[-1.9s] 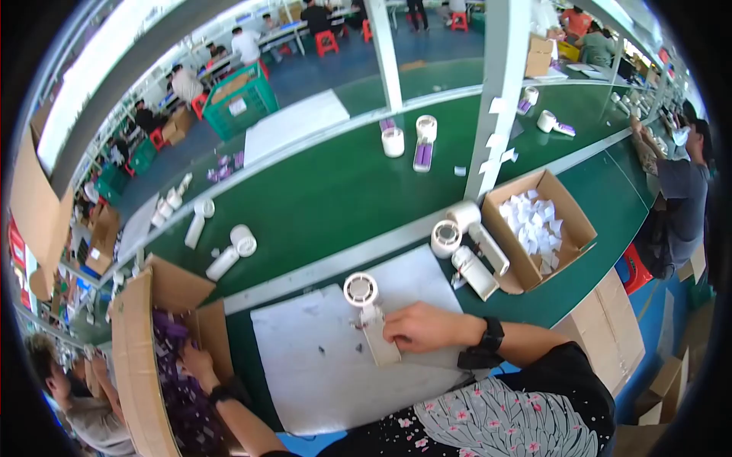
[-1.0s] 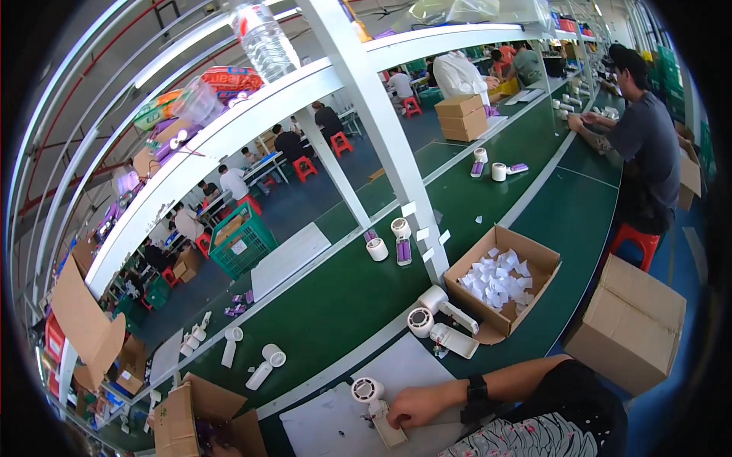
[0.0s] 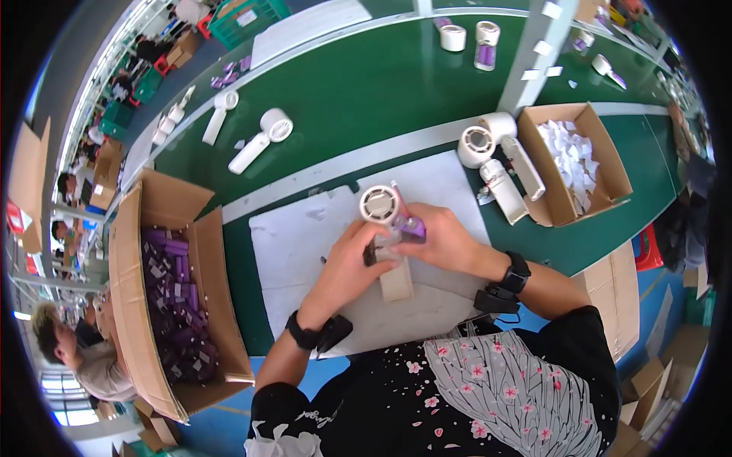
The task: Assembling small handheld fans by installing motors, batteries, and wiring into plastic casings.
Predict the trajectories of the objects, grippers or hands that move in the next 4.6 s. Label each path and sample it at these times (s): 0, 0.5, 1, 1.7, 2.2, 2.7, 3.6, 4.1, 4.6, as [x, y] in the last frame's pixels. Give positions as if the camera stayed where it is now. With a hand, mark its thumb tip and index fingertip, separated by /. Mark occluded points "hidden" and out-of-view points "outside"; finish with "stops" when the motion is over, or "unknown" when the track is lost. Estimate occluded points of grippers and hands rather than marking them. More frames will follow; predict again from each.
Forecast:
white handheld fan casing: [387, 238] [388, 227] stops
purple battery pack: [411, 230] [420, 222] [417, 253] [418, 257] [420, 258] [425, 256] [428, 242] stops
left hand: [393, 263]/[386, 233] [378, 258]/[376, 240] [382, 254]/[383, 242] [382, 253]/[388, 237] [381, 258]/[388, 247] [384, 243]/[385, 246] [385, 250]/[387, 243] [378, 252]/[383, 226] [378, 247]/[385, 219]
right hand: [400, 242]/[401, 215] [405, 238]/[404, 217] [399, 251]/[399, 242] [408, 256]/[402, 245] [408, 260]/[403, 246] [411, 256]/[401, 243] [402, 245]/[393, 238] stops

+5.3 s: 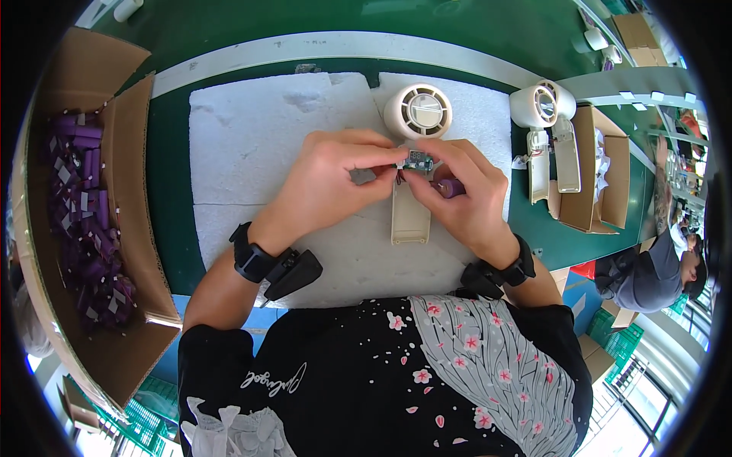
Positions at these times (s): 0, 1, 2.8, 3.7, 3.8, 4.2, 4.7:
white handheld fan casing: [415, 154] [411, 156] [418, 160] [427, 160] [426, 159] [423, 197] [413, 140]
purple battery pack: [450, 186] [453, 184] [454, 203] [454, 203] [454, 203] [454, 203] [451, 188]
white handheld fan casing: outside outside [504, 13] [544, 29] stops
white handheld fan casing: hidden [133, 2] [133, 2] outside outside [174, 109] [167, 131]
left hand: [390, 175]/[406, 153] [397, 186]/[407, 154] [400, 174]/[426, 160] [408, 169]/[434, 158] [405, 171]/[431, 160] [415, 164]/[432, 150] [398, 157]/[424, 137]
right hand: [411, 177]/[419, 146] [419, 176]/[421, 158] [474, 16]/outside outside outside [239, 150]/[220, 143] [452, 207]/[453, 177]

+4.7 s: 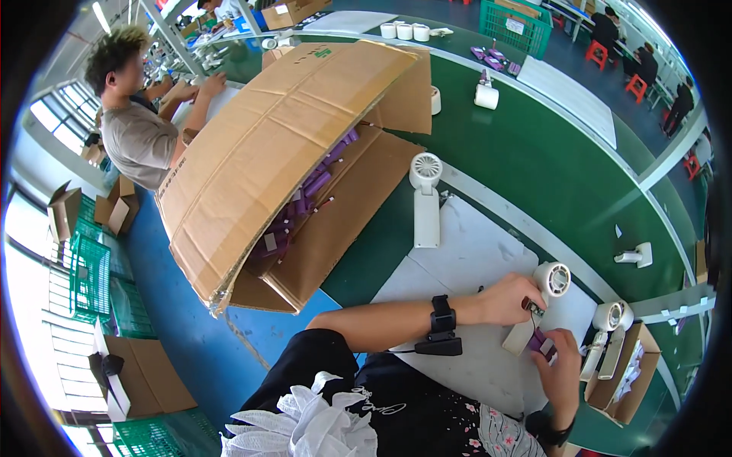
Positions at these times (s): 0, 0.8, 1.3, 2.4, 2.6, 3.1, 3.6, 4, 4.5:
white handheld fan casing: [536, 306] [526, 309] [492, 301] [480, 282] [477, 281] [472, 267] [470, 272] [484, 295] [494, 309]
purple battery pack: [542, 344] [534, 342] [526, 335] [533, 338] [533, 338] [514, 343] [518, 338] [513, 351] [499, 344]
left hand: [523, 313]/[543, 308] [518, 316]/[536, 311] [508, 308]/[526, 302] [501, 303]/[518, 294] [500, 302]/[517, 293] [497, 297]/[512, 285] [496, 301]/[513, 287] [511, 311]/[526, 300] [518, 313]/[533, 307]
right hand: [536, 357]/[547, 338] [537, 356]/[541, 353] [528, 356]/[533, 356] [624, 355]/[631, 352] [551, 349]/[570, 327] [520, 345]/[518, 313] [516, 372]/[521, 319] [513, 376]/[528, 327] [500, 359]/[526, 320]

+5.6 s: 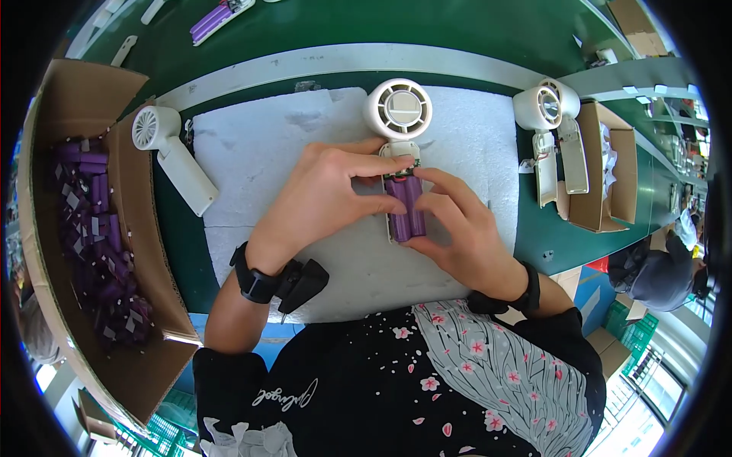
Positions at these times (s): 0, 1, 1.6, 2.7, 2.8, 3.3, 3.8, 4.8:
white handheld fan casing: [400, 154] [456, 45] outside stops
purple battery pack: [405, 208] [453, 71] [499, 5] stops
white handheld fan casing: [152, 10] [152, 10] [152, 10] outside outside [353, 99] [412, 158] [403, 159]
left hand: [391, 204]/[409, 159] [391, 156]/[391, 105] [191, 144]/[152, 107] outside outside [361, 128]/[355, 104] [123, 152]/[116, 140] [71, 144]/[77, 144]
right hand: [415, 243]/[410, 203] [448, 121]/[460, 72] [420, 136]/[421, 119] [415, 137]/[417, 130] [412, 133]/[412, 126] [424, 124]/[430, 75] [408, 158]/[422, 80] [393, 167]/[413, 86]

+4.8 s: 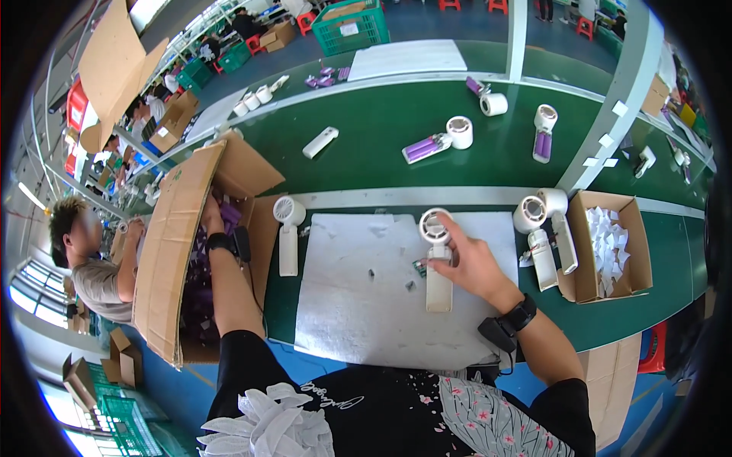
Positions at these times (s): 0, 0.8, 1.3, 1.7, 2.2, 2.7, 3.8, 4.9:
purple battery pack: hidden [387, 247] [440, 248] [432, 256] [432, 256] [436, 251] [423, 259] [412, 254]
left hand: [210, 187]/[213, 189] [386, 261]/[383, 217] [440, 245]/[446, 223] [427, 261]/[436, 234] [428, 263]/[436, 235] [430, 256]/[441, 230] [418, 255]/[431, 231] [406, 253]/[417, 228]
right hand: [432, 264]/[444, 210] [434, 275]/[433, 242] [443, 267]/[451, 264] [434, 279]/[440, 271] [431, 282]/[437, 277] [433, 275]/[438, 274] [427, 281]/[435, 280] [514, 256]/[516, 256]

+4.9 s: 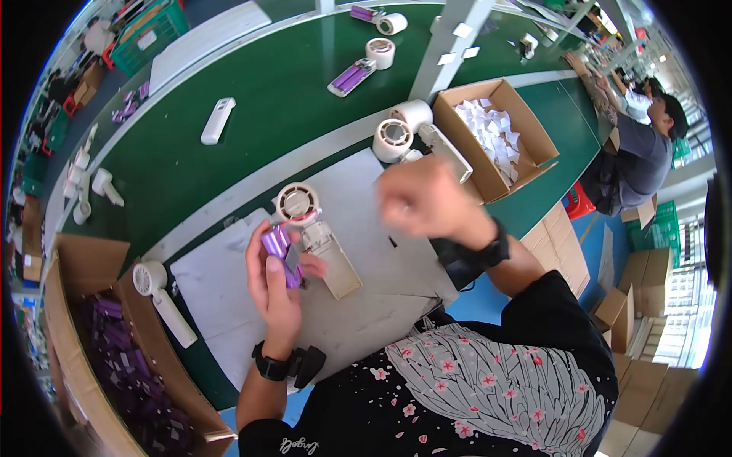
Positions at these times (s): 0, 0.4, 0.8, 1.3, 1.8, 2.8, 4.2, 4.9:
white handheld fan casing: [317, 238] [317, 238] [325, 233] [326, 229] [325, 234] [324, 224] stops
purple battery pack: [282, 255] [306, 250] [369, 205] [342, 251] [343, 260] [365, 227] [356, 235] [348, 229]
left hand: [275, 259]/[272, 221] [320, 259]/[283, 229] [307, 261]/[299, 242] [317, 263]/[314, 248] [306, 265]/[312, 247] [320, 250]/[314, 242] [309, 248]/[301, 225] [309, 247]/[306, 225]
right hand: [396, 194]/[399, 194] [366, 245]/[352, 205] [351, 234]/[350, 215] [332, 252]/[328, 245] [335, 260]/[325, 253] [336, 235]/[334, 231] [329, 241]/[324, 236] [326, 239]/[309, 218]

